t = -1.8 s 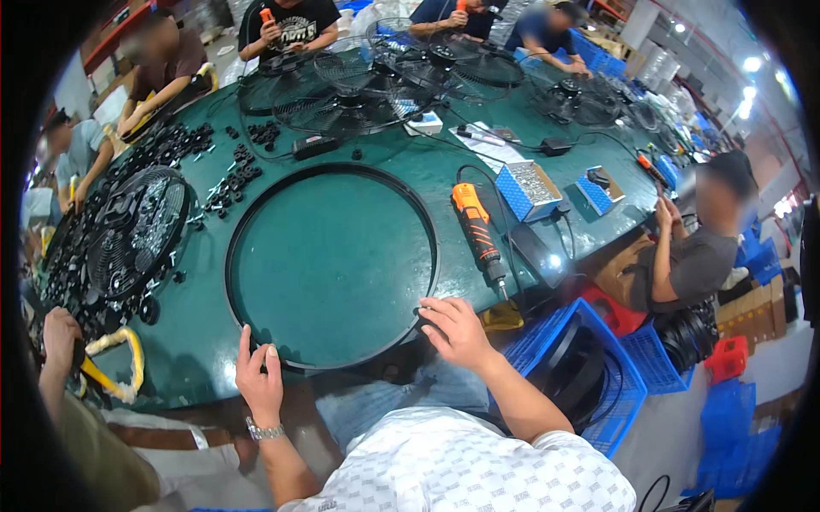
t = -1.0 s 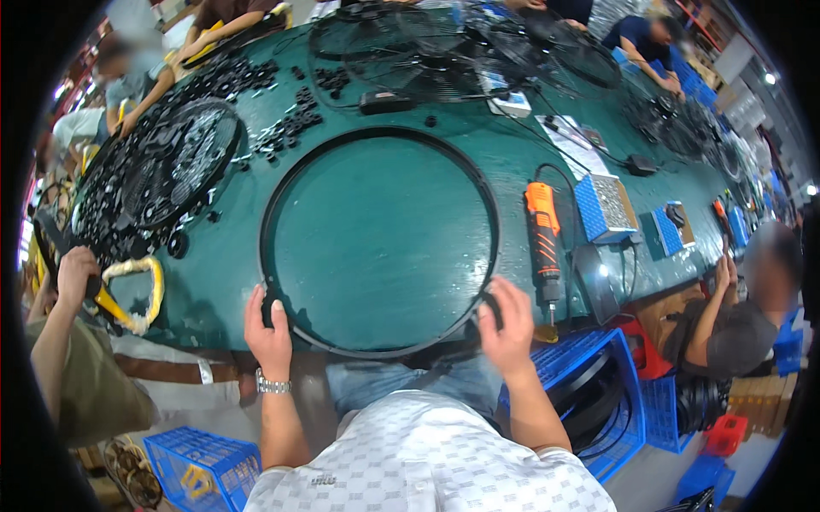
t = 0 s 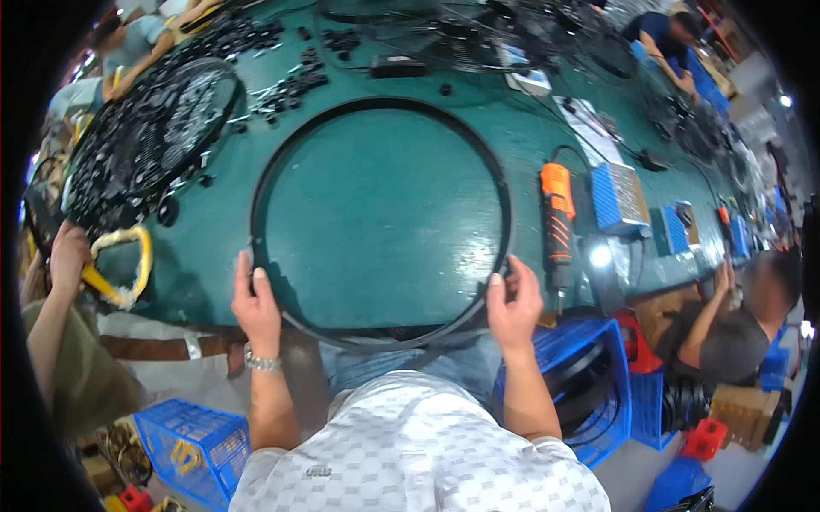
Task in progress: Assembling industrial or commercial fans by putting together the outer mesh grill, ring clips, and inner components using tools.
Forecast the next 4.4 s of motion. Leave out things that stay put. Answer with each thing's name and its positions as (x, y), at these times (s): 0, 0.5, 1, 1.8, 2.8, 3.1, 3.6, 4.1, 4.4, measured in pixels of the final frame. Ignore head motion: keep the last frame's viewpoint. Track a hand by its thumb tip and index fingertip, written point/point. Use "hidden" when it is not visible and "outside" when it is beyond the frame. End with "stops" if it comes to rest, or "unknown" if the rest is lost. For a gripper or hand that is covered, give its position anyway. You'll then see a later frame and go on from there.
black fan rim ring: (382, 223) (378, 224) (381, 213) (376, 216) (381, 212) (381, 210) (378, 210) (349, 244) (349, 244)
black fan grill with motor housing and handle: (534, 28) (534, 28) (534, 28) (534, 28) (534, 28) (521, 14) (584, 0) hidden (479, 121)
left hand: (262, 273)/(250, 252) (255, 261)/(246, 250) (248, 221)/(244, 209) (249, 216)/(246, 208) (249, 223)/(247, 213) (251, 224)/(249, 215) (250, 220)/(248, 211) (232, 141)/(253, 104) (211, 184)/(254, 161)
right hand: (497, 281)/(514, 260) (508, 277)/(511, 264) (508, 254)/(512, 239) (510, 266)/(502, 249) (569, 78)/(581, 54) (567, 59)/(570, 48) (639, 49)/(648, 33) unknown

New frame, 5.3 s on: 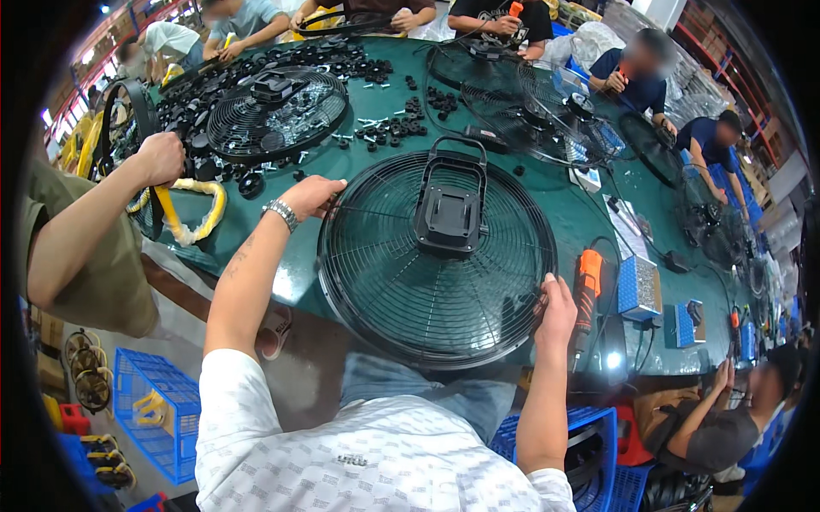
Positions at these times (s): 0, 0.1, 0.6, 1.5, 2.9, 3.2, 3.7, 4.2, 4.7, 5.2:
black fan rim ring: (433, 262) (433, 262) (433, 262) (448, 262) (431, 253) (440, 251) (442, 256) (445, 261) (441, 253) (448, 247)
black fan grill with motor housing and handle: (438, 251) (436, 255) (437, 266) (442, 262) (442, 249) (445, 245) (446, 249) (448, 250) (449, 250) (510, 283)
left hand: (345, 182)/(344, 199) (342, 186)/(343, 201) (325, 201)/(326, 215) (320, 226)/(330, 232) (323, 235)/(331, 231) (330, 216)/(342, 212) (328, 215)/(340, 212) (328, 220)/(339, 217) (321, 216)/(329, 224) (337, 270)/(346, 272)
right hand: (550, 277)/(551, 273) (550, 277)/(549, 274) (556, 284)/(558, 277) (549, 252)/(561, 250) (560, 259)/(569, 254) (551, 265)/(563, 261) (547, 276)/(562, 271) (548, 275)/(564, 272) (555, 282)/(576, 275) (616, 395)/(650, 354)

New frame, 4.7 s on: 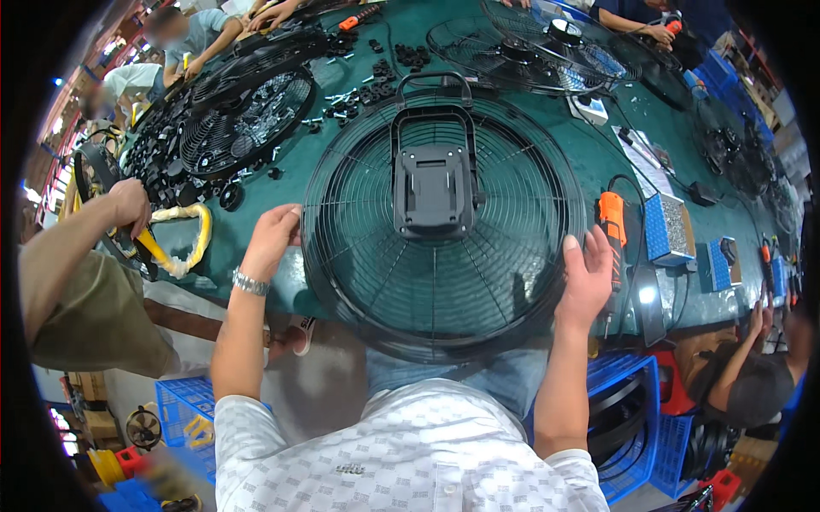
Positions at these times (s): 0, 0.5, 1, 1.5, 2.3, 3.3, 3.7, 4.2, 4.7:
black fan rim ring: (436, 224) (444, 216) (413, 204) (170, 188) (343, 255) stops
black fan grill with motor housing and handle: (443, 220) (513, 255) (489, 363) (626, 287) (737, 279) (626, 195) (504, 243) (458, 242) (443, 224)
left hand: (300, 213)/(311, 218) (325, 267)/(337, 267) (284, 206)/(286, 207) (152, 33)/(168, 10) (405, 168)/(394, 134) (367, 288)/(376, 244) (356, 322)/(351, 282) (318, 302)/(324, 292) (317, 276)/(320, 268)
right hand: (572, 239)/(596, 226) (652, 381)/(689, 321) (597, 495)/(673, 418) (708, 449)/(745, 416) (738, 446)/(755, 442) (761, 365)/(774, 349) (685, 306)/(692, 271) (616, 236)/(617, 221) (569, 182)/(575, 187)

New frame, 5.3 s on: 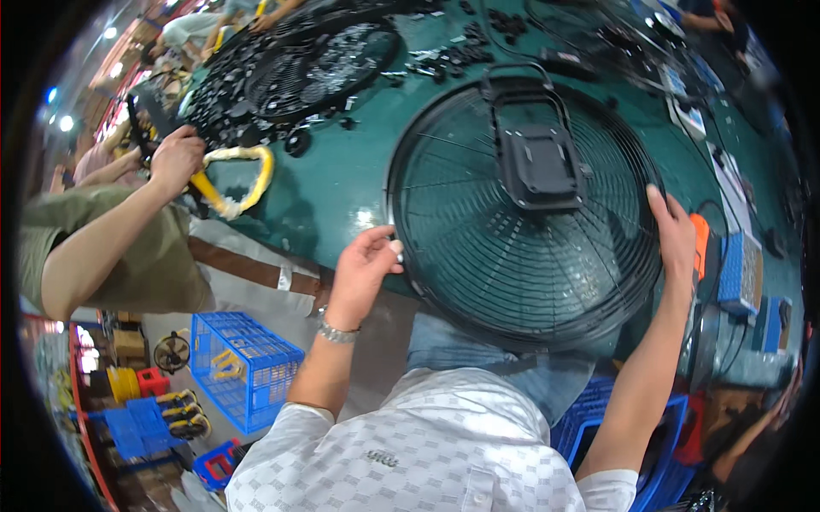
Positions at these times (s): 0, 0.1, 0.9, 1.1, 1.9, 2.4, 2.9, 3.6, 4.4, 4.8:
black fan rim ring: (523, 215) (493, 214) (512, 241) (544, 246) (566, 236) (512, 207) (552, 220) (578, 237) (577, 236) (545, 217)
black fan grill with motor housing and handle: (528, 205) (528, 203) (517, 214) (517, 215) (519, 208) (517, 215) (517, 211) (534, 215) (542, 217) (516, 207)
left hand: (396, 246)/(394, 231) (400, 243)/(396, 226) (388, 205)/(377, 179) (381, 198)/(377, 171) (377, 203)/(376, 172) (378, 206)/(374, 173) (375, 204)/(374, 175) (358, 183)/(367, 159) (350, 181)/(362, 159) (371, 190)/(373, 163)
right hand: (653, 190)/(667, 197) (652, 194)/(660, 199) (627, 259)/(654, 257) (622, 294)/(643, 279) (627, 274)/(651, 247) (638, 281)/(667, 252) (625, 278)/(652, 254) (591, 305)/(628, 280) (588, 310)/(626, 282) (599, 307)/(626, 286)

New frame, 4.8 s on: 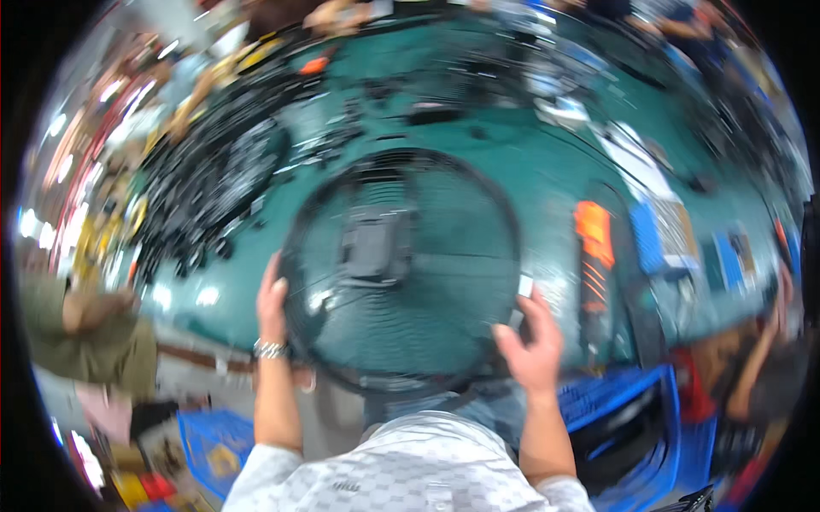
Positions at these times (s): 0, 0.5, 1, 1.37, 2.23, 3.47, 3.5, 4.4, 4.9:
orange and black electric screwdriver: (593, 266) (593, 266) (593, 266) (593, 266) (593, 270) (765, 352) (765, 359) outside outside
left hand: (280, 282)/(279, 257) (289, 281)/(277, 258) (286, 282)/(281, 258) (284, 282)/(282, 258) (273, 278)/(276, 256) (260, 250)/(255, 227) (252, 240)/(247, 214) (655, 237)/(655, 235) (676, 212)/(673, 209)
right hand: (497, 329)/(522, 301) (521, 315)/(534, 289) (522, 316)/(532, 292) (515, 316)/(528, 291) (584, 273)/(614, 253) (776, 337)/(793, 332) (775, 344)/(790, 338) (654, 511)/(698, 488) outside/(698, 496)

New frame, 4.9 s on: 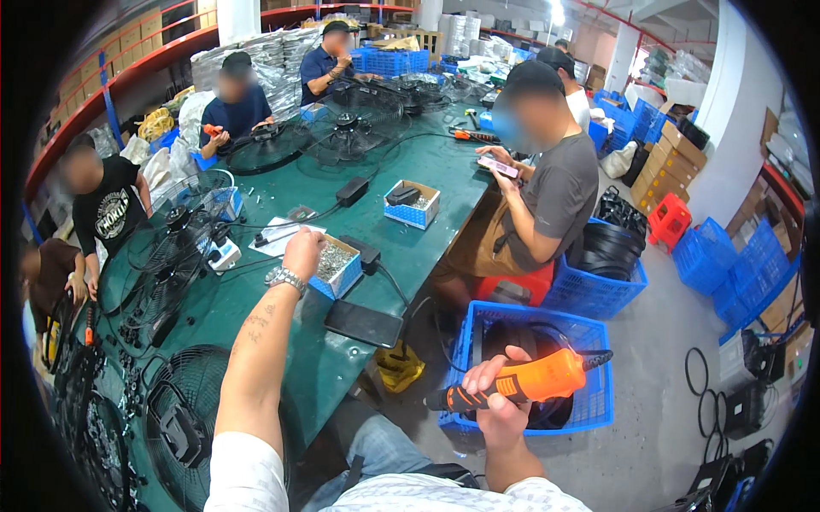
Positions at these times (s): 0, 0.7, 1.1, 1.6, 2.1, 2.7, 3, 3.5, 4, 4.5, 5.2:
orange and black electric screwdriver: (515, 383) (480, 374) (359, 370) (277, 411) (263, 429) (271, 423) (269, 395) (259, 326) (250, 320) (235, 323) (232, 318)
small silver screw: hidden (245, 248) (246, 427) (260, 443) (258, 444) (266, 437) (228, 428) (229, 384) (225, 374) (216, 377) (220, 379)
left hand: (323, 244)/(321, 244) (234, 254)/(242, 252) (239, 431)/(243, 420) (250, 445)/(265, 440) (248, 445)/(267, 446) (252, 438)/(272, 434) (237, 465)/(256, 462) outside (198, 457)/(158, 426) (207, 466)/(178, 442) (208, 466)/(182, 454)
right hand: (492, 402)/(511, 347) (473, 390)/(484, 325) (393, 373)/(381, 289) (294, 414)/(270, 333) (283, 436)/(249, 359) (292, 431)/(260, 357) (280, 395)/(259, 325) (235, 338)/(239, 292) (234, 331)/(236, 286) (220, 339)/(219, 298) (216, 346)/(211, 308)

